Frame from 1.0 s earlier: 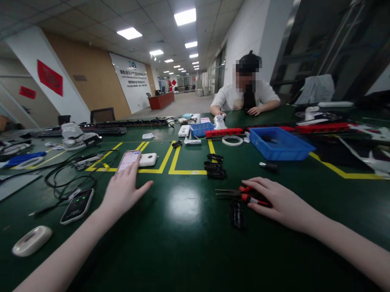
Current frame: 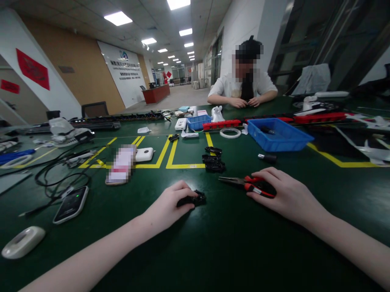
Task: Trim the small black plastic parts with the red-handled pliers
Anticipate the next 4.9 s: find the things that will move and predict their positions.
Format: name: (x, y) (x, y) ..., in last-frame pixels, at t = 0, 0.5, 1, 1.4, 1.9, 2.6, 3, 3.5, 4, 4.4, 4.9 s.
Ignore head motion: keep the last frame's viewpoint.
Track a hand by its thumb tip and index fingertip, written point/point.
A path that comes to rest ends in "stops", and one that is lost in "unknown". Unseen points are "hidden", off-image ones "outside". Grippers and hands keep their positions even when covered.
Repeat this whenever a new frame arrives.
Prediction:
red-handled pliers: (247, 183) (231, 184) (218, 181) (218, 189) (217, 190) (219, 192) (218, 190) stops
small black plastic part: (194, 200) (182, 190) (190, 192) stops
left hand: (193, 205)/(200, 198) (185, 196)/(186, 191) (192, 195)/(191, 192) stops
right hand: (252, 192)/(253, 178) (236, 192)/(232, 178) (220, 187)/(218, 175) (217, 198)/(217, 180) (217, 198)/(219, 185) (216, 199)/(220, 187) (217, 196)/(222, 186) (217, 195)/(222, 185) (218, 194)/(221, 184) (219, 194)/(222, 186) (219, 195)/(221, 182)

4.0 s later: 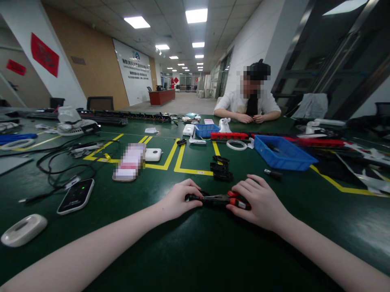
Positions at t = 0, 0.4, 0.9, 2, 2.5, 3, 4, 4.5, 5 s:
red-handled pliers: (231, 199) (231, 200) (232, 199) (235, 209) stops
small black plastic part: (199, 198) (199, 198) (200, 199) (201, 204) stops
left hand: (201, 203)/(204, 200) (202, 204)/(205, 201) (203, 204)/(204, 200) (208, 215)/(211, 211) (207, 216)/(211, 211) (207, 214)/(211, 210) (207, 216)/(211, 210) (206, 215)/(209, 209) (206, 212)/(214, 202)
right hand: (229, 204)/(232, 194) (230, 205)/(233, 196) (230, 205)/(233, 192) (233, 211)/(233, 202) (231, 210)/(232, 202) (231, 207)/(234, 200) (237, 201)/(234, 204) (238, 199)/(235, 205) (238, 197)/(235, 204)

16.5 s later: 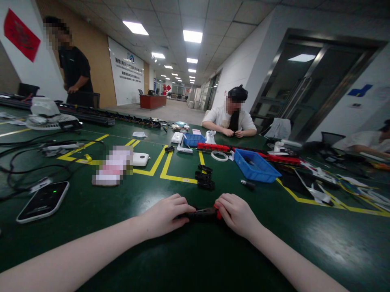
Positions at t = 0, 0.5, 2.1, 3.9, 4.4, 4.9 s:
right hand: (218, 202)/(215, 208) (218, 202)/(216, 208) (220, 217)/(218, 200) (221, 214)/(220, 197) (218, 215)/(218, 198) (218, 218)/(220, 199)

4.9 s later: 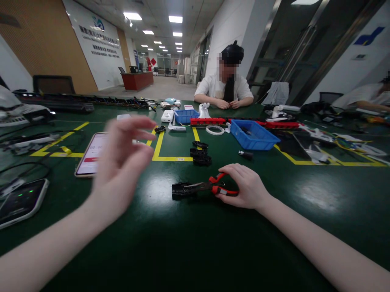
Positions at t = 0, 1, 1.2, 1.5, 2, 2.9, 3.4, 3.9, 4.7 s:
left hand: (169, 158)/(170, 142) (185, 193)/(189, 192) (183, 192)/(188, 192) (183, 192)/(188, 190) (184, 193)/(188, 191) (185, 193)/(191, 191) stops
right hand: (217, 192)/(218, 172) (218, 191)/(218, 174) (218, 192)/(218, 175) (217, 193)/(218, 177) (220, 192)/(220, 178) (221, 194)/(221, 180) (222, 195)/(219, 176) (223, 195)/(218, 163) (222, 196)/(217, 181)

